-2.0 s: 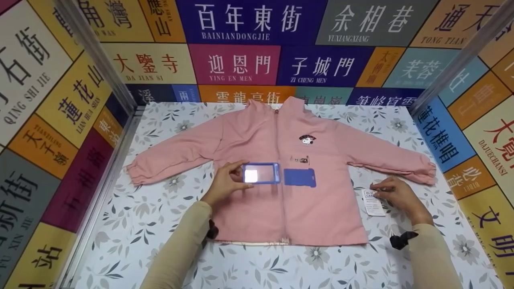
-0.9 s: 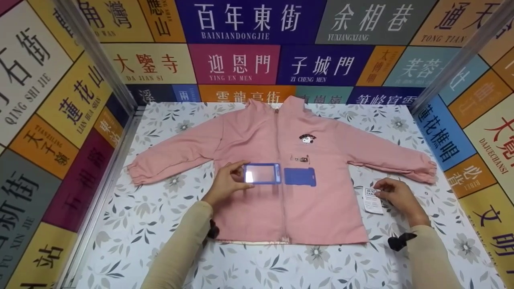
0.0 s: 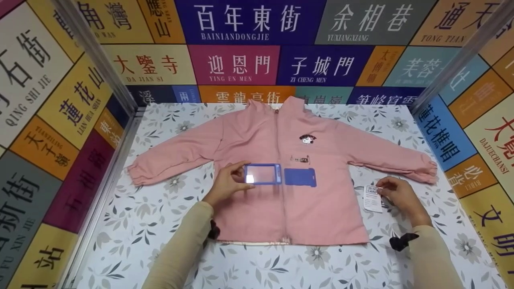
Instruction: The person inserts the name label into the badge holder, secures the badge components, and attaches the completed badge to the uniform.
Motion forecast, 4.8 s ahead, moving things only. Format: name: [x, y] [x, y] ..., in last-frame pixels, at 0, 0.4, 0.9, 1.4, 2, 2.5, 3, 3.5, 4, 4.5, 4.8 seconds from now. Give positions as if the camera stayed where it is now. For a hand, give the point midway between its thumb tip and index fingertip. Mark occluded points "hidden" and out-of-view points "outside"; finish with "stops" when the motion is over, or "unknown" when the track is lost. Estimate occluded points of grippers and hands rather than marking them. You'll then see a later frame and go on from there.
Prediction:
white name card: [373, 199] [376, 187] [374, 187] [365, 175] [334, 171] [314, 170] [299, 171] [298, 171] [295, 170] stops
right hand: [381, 184] [390, 174] [385, 171] [379, 164] [349, 165] [330, 165] [316, 166] [313, 165] [311, 165] [308, 166] [306, 167]

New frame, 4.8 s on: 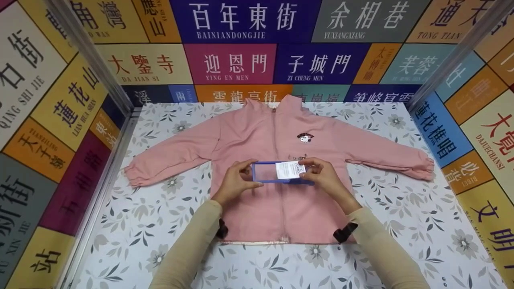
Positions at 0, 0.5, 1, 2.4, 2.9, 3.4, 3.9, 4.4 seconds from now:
white name card: [290, 169] [285, 170] [281, 172] [276, 172] stops
right hand: [304, 166] [299, 167] [296, 168] [291, 169] [290, 169] [289, 169] [295, 159] [303, 161]

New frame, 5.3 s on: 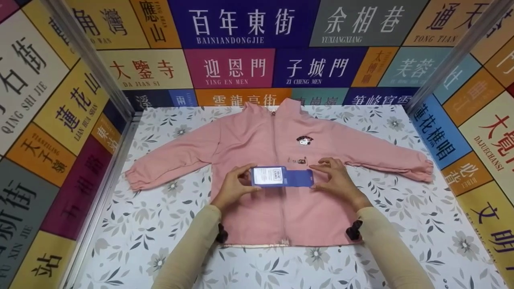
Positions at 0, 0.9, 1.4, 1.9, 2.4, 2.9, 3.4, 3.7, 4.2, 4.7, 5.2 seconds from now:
blue badge back cover: [298, 178] [299, 178] [300, 179] [300, 179] [299, 178] [298, 177] [298, 178] [297, 178] [297, 179] [299, 172] [302, 163]
right hand: [315, 173] [314, 175] [314, 176] [314, 176] [314, 175] [313, 173] [313, 173] [313, 174] [312, 176] [315, 169] [319, 162]

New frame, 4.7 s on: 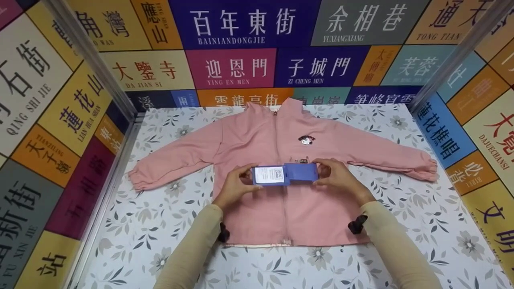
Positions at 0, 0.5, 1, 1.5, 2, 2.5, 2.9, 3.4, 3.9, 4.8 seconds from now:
blue badge back cover: [301, 172] [304, 163] [300, 169] [297, 174] [296, 175] [296, 175] [295, 175] [295, 175] [291, 176] [283, 175]
right hand: [317, 169] [321, 162] [317, 166] [316, 170] [315, 171] [313, 171] [314, 172] [313, 172] [308, 171] [300, 170]

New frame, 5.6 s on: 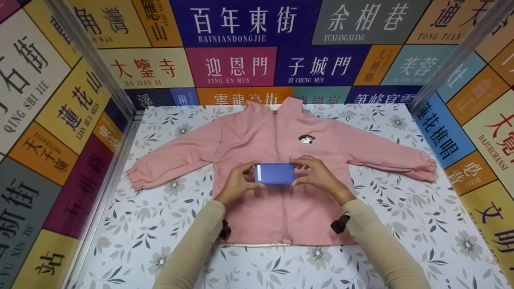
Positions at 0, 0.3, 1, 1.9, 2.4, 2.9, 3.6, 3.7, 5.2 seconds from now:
white name card: [259, 173] [259, 173] hidden hidden hidden [276, 166] [276, 168] stops
right hand: [295, 169] [295, 169] [293, 170] [294, 165] [297, 160] [297, 157] [294, 151] [293, 150] [308, 157]

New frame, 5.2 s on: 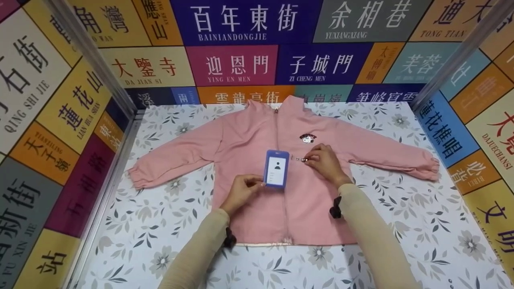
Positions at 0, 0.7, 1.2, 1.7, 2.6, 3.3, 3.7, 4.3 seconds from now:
metal badge clip with clear strap: [302, 160] [299, 150] [301, 147] [296, 141] [288, 139] [284, 142] [280, 145] [277, 146]
left hand: [269, 178] [269, 178] [270, 178] [270, 178] [271, 178] [271, 178] [269, 176] [275, 161]
right hand: [310, 156] [308, 149] [307, 142] [304, 134] [292, 133] [288, 135] [285, 137] [282, 140]

